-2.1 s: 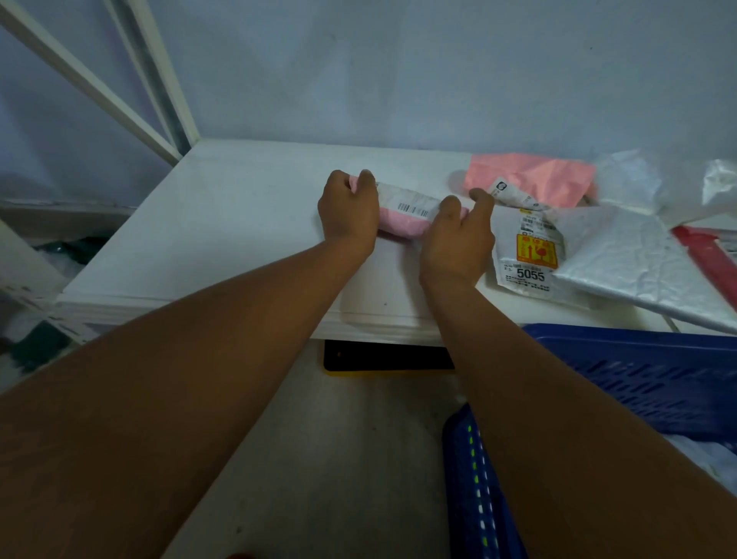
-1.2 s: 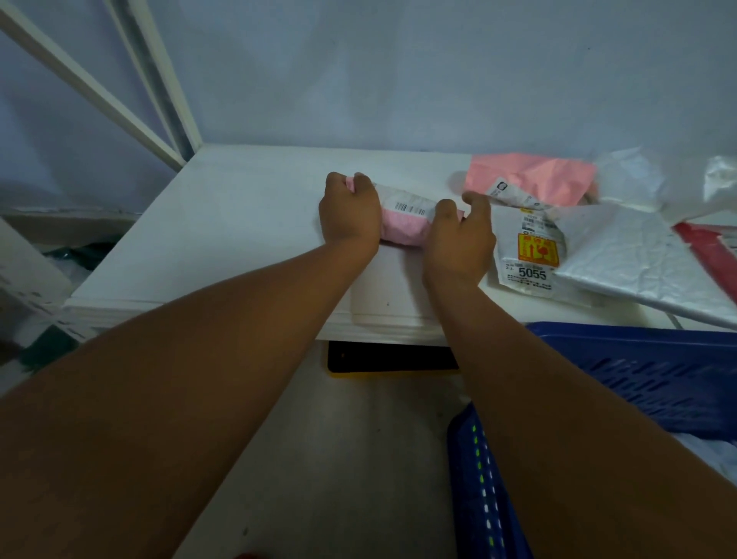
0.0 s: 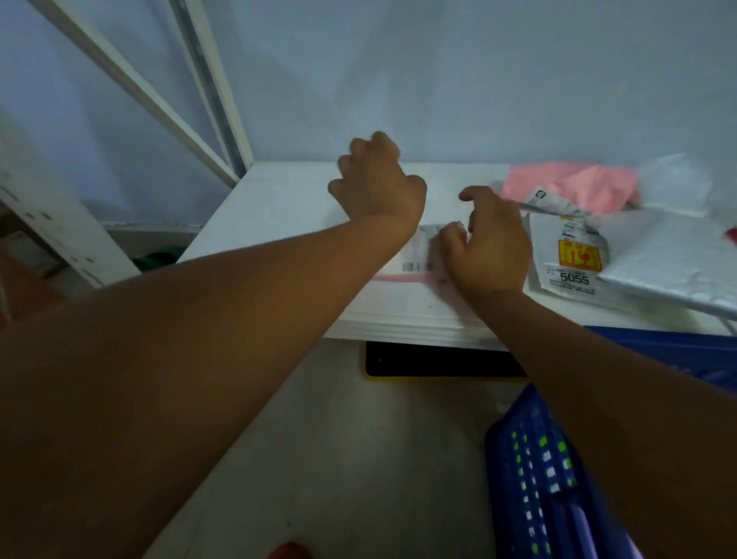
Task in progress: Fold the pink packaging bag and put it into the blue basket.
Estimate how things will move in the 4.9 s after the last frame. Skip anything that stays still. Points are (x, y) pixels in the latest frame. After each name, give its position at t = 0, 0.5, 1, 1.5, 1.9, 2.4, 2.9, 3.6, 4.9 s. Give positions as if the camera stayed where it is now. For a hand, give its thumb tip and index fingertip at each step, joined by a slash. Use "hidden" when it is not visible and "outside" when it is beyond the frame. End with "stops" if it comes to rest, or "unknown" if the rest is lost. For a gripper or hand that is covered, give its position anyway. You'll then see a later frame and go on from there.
pink packaging bag: (417, 251) (413, 253) (403, 256) (395, 263) (392, 269) (392, 259) (391, 261) (393, 265) (407, 265)
left hand: (398, 179)/(392, 154) (404, 204)/(392, 211) (395, 203)/(379, 218) (386, 205)/(376, 234) (386, 226)/(386, 212) (388, 236)/(387, 216) (387, 238)/(386, 219) (388, 239)/(386, 220) (400, 249)/(383, 217)
right hand: (457, 225)/(463, 197) (437, 214)/(431, 201) (425, 215)/(416, 194) (406, 212)/(412, 239) (404, 228)/(413, 242) (400, 240)/(414, 227) (400, 243)/(408, 231) (404, 236)/(407, 246) (422, 247)/(411, 222)

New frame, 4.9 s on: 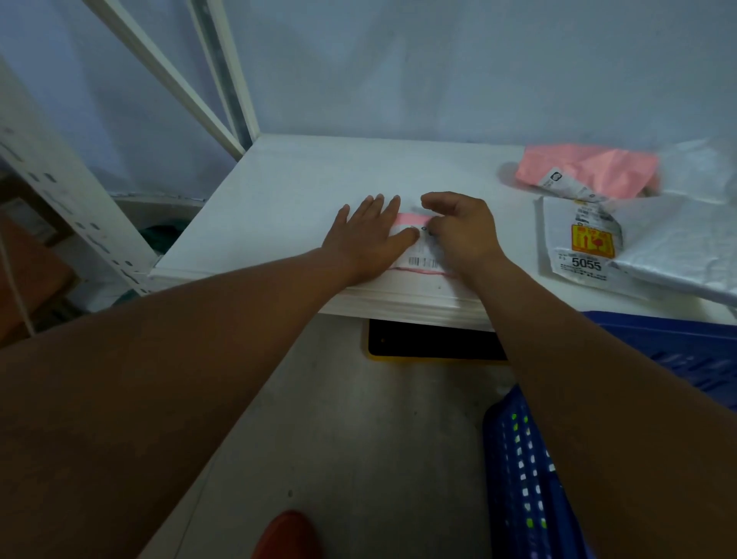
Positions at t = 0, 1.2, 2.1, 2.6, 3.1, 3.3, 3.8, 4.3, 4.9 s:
pink packaging bag: (417, 244) (402, 221) (417, 216) (415, 219) (410, 220) (409, 220) (407, 223) (412, 211) (407, 217)
left hand: (411, 228)/(395, 195) (385, 216)/(377, 217) (411, 222)/(400, 181) (403, 210)/(398, 182) (409, 222)/(398, 219) (410, 215)/(399, 216) (409, 217)/(415, 195) (410, 243)/(396, 195) (405, 224)/(403, 201)
right hand: (433, 226)/(423, 201) (416, 218)/(425, 220) (421, 220)/(429, 211) (420, 217)/(427, 199) (416, 214)/(423, 207) (408, 227)/(422, 221) (412, 206)/(420, 197) (433, 202)/(439, 209) (426, 218)/(427, 232)

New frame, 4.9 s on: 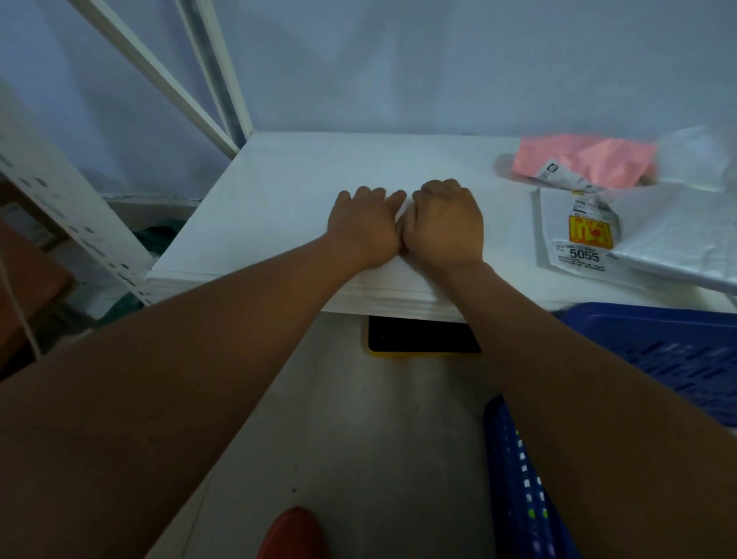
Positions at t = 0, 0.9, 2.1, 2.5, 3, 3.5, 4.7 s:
pink packaging bag: (403, 212) hidden hidden hidden hidden hidden (387, 197)
left hand: (401, 220)/(399, 196) (395, 206)/(395, 181) (399, 204)/(400, 198) (394, 206)/(391, 191) (395, 206)/(394, 187) (393, 211)/(390, 184) (388, 188)/(365, 179)
right hand: (422, 213)/(424, 227) (396, 201)/(403, 175) (398, 196)/(408, 180) (391, 199)/(405, 194) (393, 200)/(405, 189) (395, 205)/(403, 198) (427, 193)/(432, 196)

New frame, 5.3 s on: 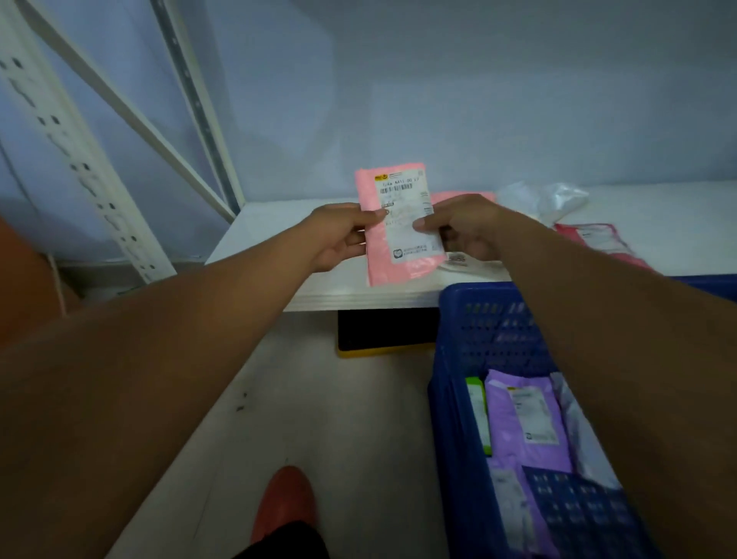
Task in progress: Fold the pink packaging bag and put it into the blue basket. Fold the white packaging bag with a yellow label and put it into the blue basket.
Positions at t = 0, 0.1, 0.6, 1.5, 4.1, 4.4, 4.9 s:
pink packaging bag: (400, 224) (422, 228) (576, 285) (552, 456) (539, 524) stops
white packaging bag with yellow label: (472, 260) (472, 260) (472, 260) (472, 260) (472, 260) (472, 260) (452, 241)
left hand: (386, 218)/(384, 214) (404, 224)/(402, 221) (582, 285)/(568, 280) (561, 456)/(547, 452) (532, 308)/(525, 303) (460, 276)/(436, 280) (435, 245)/(423, 243)
right hand: (417, 231)/(415, 225) (439, 233)/(436, 229) (628, 297)/(609, 287) (586, 470)/(606, 464) (530, 309)/(538, 311) (486, 292)/(484, 303) (444, 256)/(442, 257)

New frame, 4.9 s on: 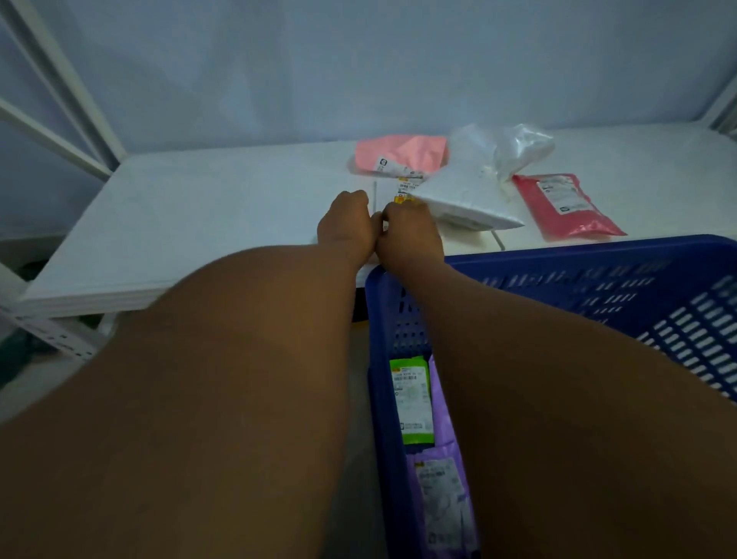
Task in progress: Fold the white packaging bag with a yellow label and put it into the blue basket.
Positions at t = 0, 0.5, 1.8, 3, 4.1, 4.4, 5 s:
white packaging bag with yellow label: (401, 202) (410, 209) (309, 211) (304, 216) stops
left hand: (379, 209)/(364, 206) (392, 199)/(376, 220) (269, 205)/(255, 201) (290, 224)/(296, 202) (286, 212)/(288, 192) (282, 211)/(279, 190) (280, 209)/(274, 190)
right hand: (389, 225)/(387, 225) (410, 209)/(435, 201) (300, 213)/(315, 196) (304, 221)/(308, 210) (295, 211)/(303, 191) (294, 210)/(305, 190) (296, 206)/(307, 179)

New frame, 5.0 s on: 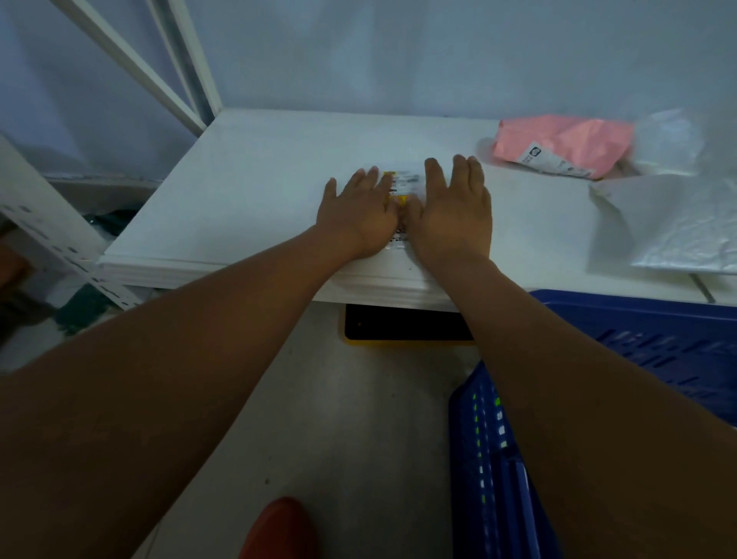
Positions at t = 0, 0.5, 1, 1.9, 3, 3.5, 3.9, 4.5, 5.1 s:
left hand: (392, 196)/(385, 170) (375, 189)/(356, 190) (405, 203)/(394, 190) (398, 196)/(387, 170) (401, 199)/(386, 177) (401, 198)/(384, 172) (403, 198)/(398, 183) (403, 195)/(401, 175) (390, 194)/(379, 169)
right hand: (416, 195)/(434, 161) (423, 190)/(440, 197) (419, 203)/(436, 176) (429, 199)/(453, 179) (429, 202)/(453, 182) (429, 203)/(452, 183) (430, 202)/(451, 186) (416, 193)/(435, 163) (423, 199)/(446, 179)

